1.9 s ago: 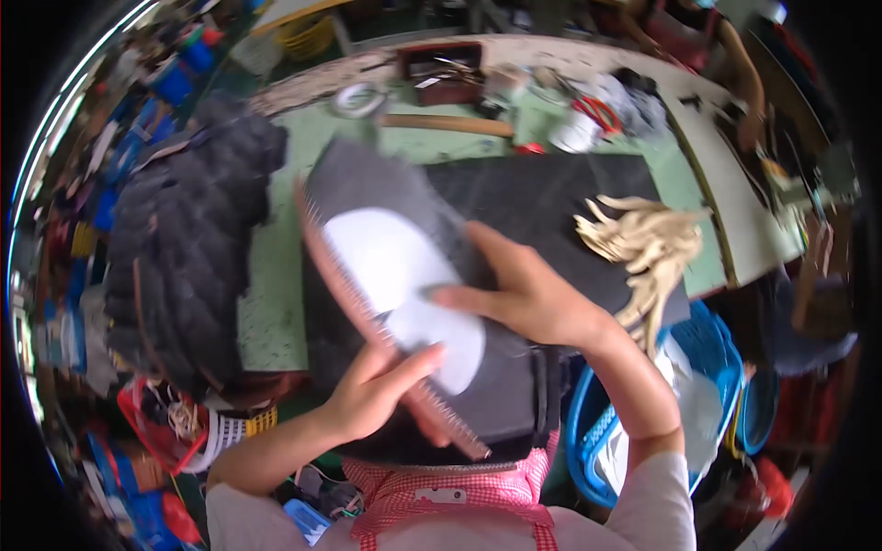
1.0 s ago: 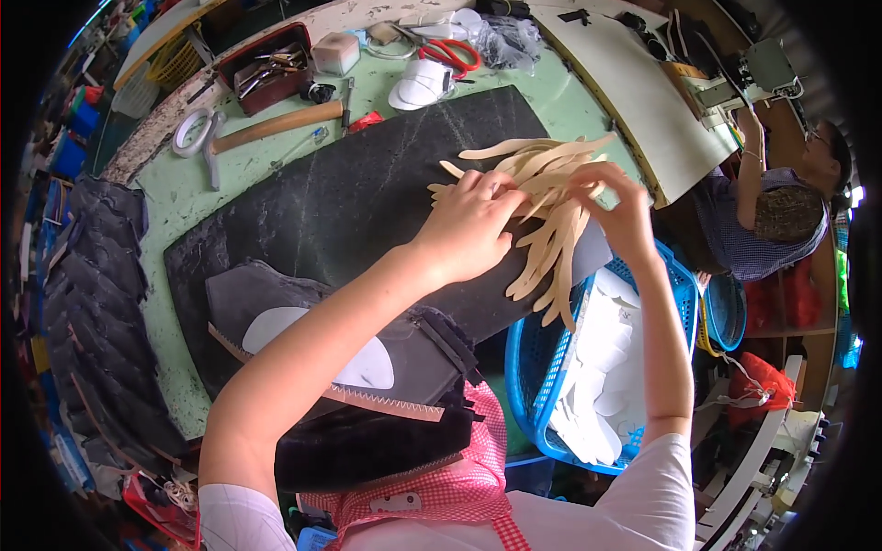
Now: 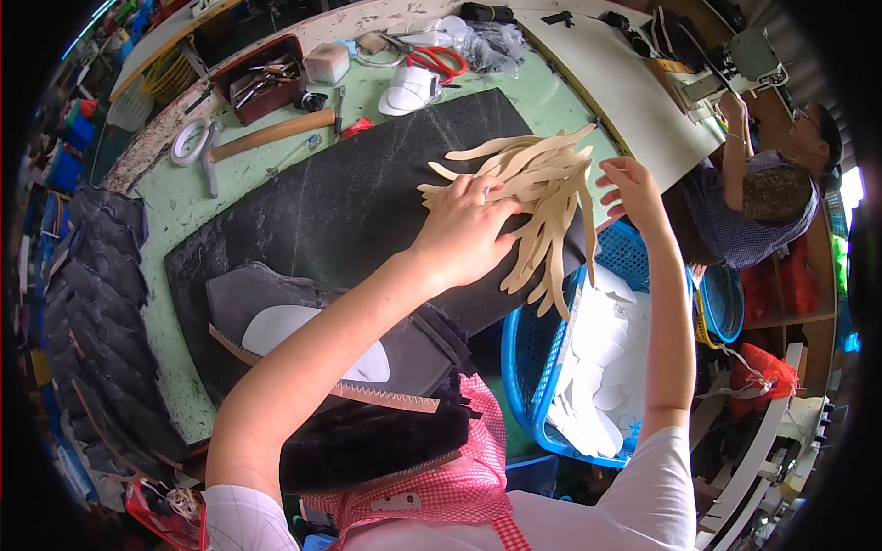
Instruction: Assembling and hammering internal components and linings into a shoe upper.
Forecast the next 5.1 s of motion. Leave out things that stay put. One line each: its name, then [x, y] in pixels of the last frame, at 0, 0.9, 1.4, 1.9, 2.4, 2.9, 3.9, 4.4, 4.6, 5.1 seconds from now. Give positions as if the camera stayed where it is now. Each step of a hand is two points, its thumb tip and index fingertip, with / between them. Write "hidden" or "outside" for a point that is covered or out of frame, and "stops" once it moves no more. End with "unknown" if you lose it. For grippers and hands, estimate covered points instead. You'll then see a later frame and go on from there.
dark shoe upper with white insert: [335, 342] [335, 342] [335, 342] [335, 342] [326, 361] [331, 383] [366, 366] [335, 359] [283, 292] [339, 363]
beige foam strip: [590, 227] [608, 234] [609, 210] [654, 195] [487, 227] [322, 339] [361, 343] [335, 334] [288, 261] [340, 330]
left hand: [504, 237]/[512, 206] [556, 201]/[563, 175] [553, 211]/[563, 187] [545, 223]/[559, 200] [301, 359]/[294, 319] [312, 414]/[311, 390] [361, 405]/[360, 353] [330, 390]/[324, 350] [276, 322]/[260, 302] [337, 396]/[328, 384]
right hand: [605, 166]/[595, 165] [588, 176]/[593, 175] [598, 174]/[597, 165] [645, 152]/[640, 150] [478, 245]/[448, 227] [292, 346]/[290, 339] [410, 303]/[408, 290] [393, 362]/[371, 284] [341, 325]/[304, 291] [325, 285]/[307, 246]

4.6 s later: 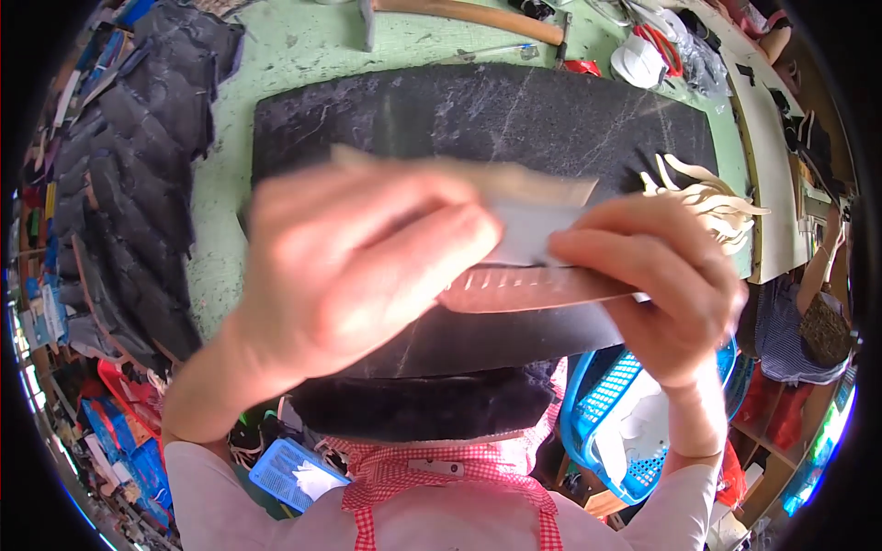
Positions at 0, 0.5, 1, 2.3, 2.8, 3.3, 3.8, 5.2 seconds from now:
dark shoe upper with white insert: [503, 234] [475, 321] [449, 303] [547, 349] hidden hidden hidden hidden
beige foam strip: [475, 176] [453, 273] hidden hidden hidden hidden hidden hidden
stack of dark fur-lined shoe pieces: [420, 404] [420, 404] [415, 355] [421, 318] [469, 323] [527, 383] [749, 179] hidden
left hand: [460, 268]/[464, 236] [446, 359]/[444, 343] [405, 395]/[432, 367] [531, 331]/[554, 268] [517, 383]/[562, 287] [497, 343]/[482, 329] [443, 271]/[453, 215] [129, 246]/[116, 216]
right hand: [565, 311]/[565, 259] [517, 231]/[525, 174] [512, 370]/[511, 359] [601, 300]/[600, 247] [636, 267]/[603, 259] [544, 352]/[544, 330] [750, 228]/[757, 224] unknown

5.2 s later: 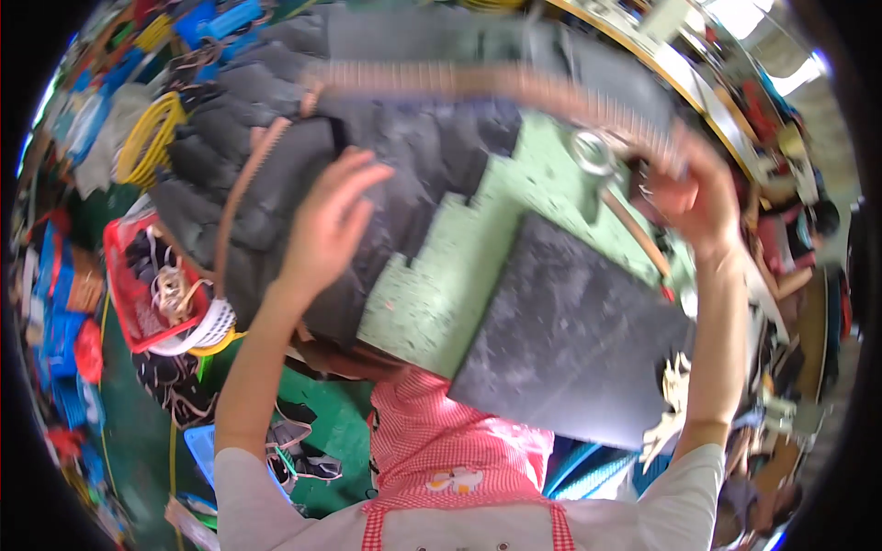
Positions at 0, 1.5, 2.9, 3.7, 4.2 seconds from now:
hammer with wooden handle: [623, 220] [624, 426] [639, 387] [619, 399] [596, 422]
dark shoe upper with brown trim: [503, 69] [545, 411] [554, 419] [538, 424] [539, 425]
left hand: [367, 206]/[380, 173] [589, 378]/[595, 373] [568, 396]/[582, 386] [544, 394]/[555, 388] [535, 394]/[553, 382]
right hand: [677, 132]/[658, 131] [609, 429]/[616, 424] [616, 401]/[622, 385] [603, 414]/[603, 405] [585, 424]/[591, 412]

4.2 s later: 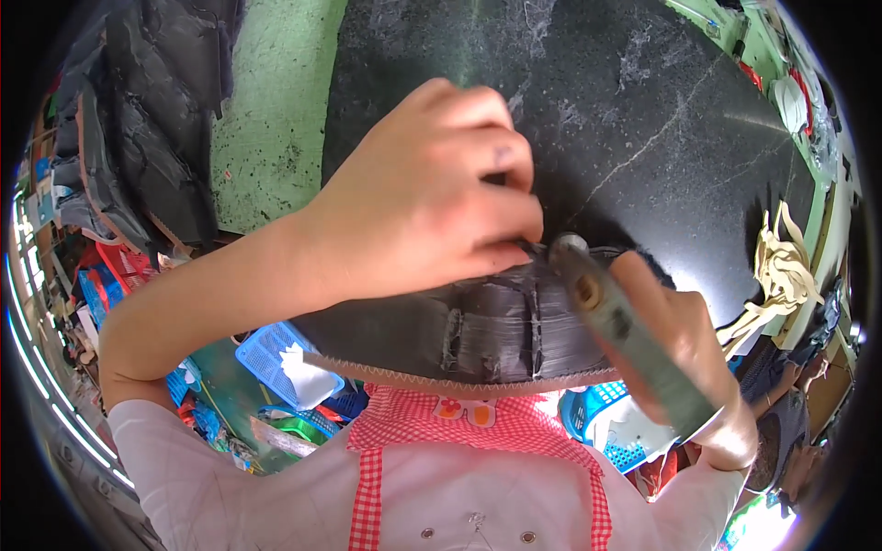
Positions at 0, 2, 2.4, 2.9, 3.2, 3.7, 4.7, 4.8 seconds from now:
hammer with wooden handle: [617, 324] [598, 271] [595, 287] [560, 300] [521, 314] [712, 277] [605, 263] [603, 298]
dark shoe upper with brown trim: [489, 324] [487, 320] [486, 318] [493, 317] [481, 331] [563, 312] [563, 306] [558, 302]
left hand: [486, 254]/[515, 229] [433, 254]/[440, 237] [433, 252]/[437, 248] [412, 267]/[419, 259] [396, 276]/[400, 266] [483, 261]/[490, 249] [447, 260]/[461, 242] [448, 260]/[460, 247]
right hand: [602, 315]/[613, 293] [552, 310]/[553, 286] [534, 290]/[543, 278] [523, 292]/[522, 274] [498, 303]/[489, 286] [607, 287]/[610, 252] [565, 293]/[564, 271] [551, 299]/[555, 276]

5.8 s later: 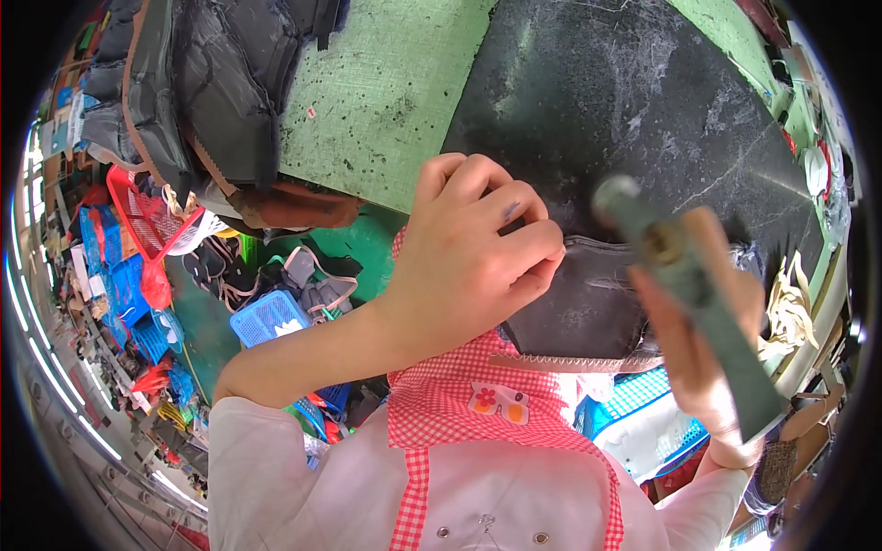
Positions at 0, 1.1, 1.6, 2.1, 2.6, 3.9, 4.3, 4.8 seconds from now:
hammer with wooden handle: [682, 282] [749, 160] [246, 90] hidden [790, 316] [770, 330] [721, 296] [679, 324]
dark shoe upper with brown trim: [620, 303] outside outside outside outside hidden hidden hidden
dark shoe upper with brown trim: [220, 110] [190, 97] [74, 194] [569, 142] [504, 223] [494, 291] [492, 294] [483, 305]
left hand: [539, 253]/[542, 251] outside unknown
right hand: [630, 278]/[638, 261] [693, 154]/[683, 127] [240, 92]/[263, 73] unknown

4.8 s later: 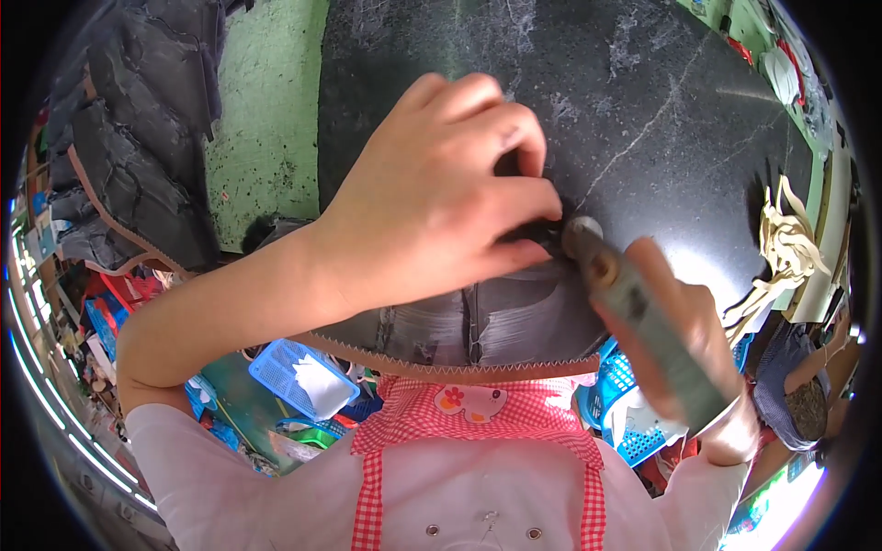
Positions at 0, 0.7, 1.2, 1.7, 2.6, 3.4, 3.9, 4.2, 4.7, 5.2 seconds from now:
hammer with wooden handle: [634, 306] [667, 274] [609, 301] [533, 329] [689, 312] [641, 283] [595, 323] [575, 329] [557, 320] [520, 316]
dark shoe upper with brown trim: [441, 317] [443, 338] [422, 327] [404, 327] [543, 324] [531, 316] [509, 327] [501, 324] [483, 333] [459, 343]
left hand: [511, 248]/[536, 225] [503, 271]/[522, 260] [456, 263]/[468, 254] [413, 249]/[426, 234] [535, 231]/[539, 218] [502, 246]/[512, 230] [473, 256]/[488, 249] [455, 251]/[470, 240] [431, 258]/[445, 245] [400, 260]/[411, 250]
right hand: [610, 297]/[618, 259] [607, 282]/[622, 249] [563, 328]/[568, 298] [531, 320]/[541, 300] [641, 322]/[640, 264] [607, 296]/[611, 264] [581, 302]/[582, 283] [572, 307]/[577, 287] [547, 307]/[546, 285] [511, 304]/[512, 278]

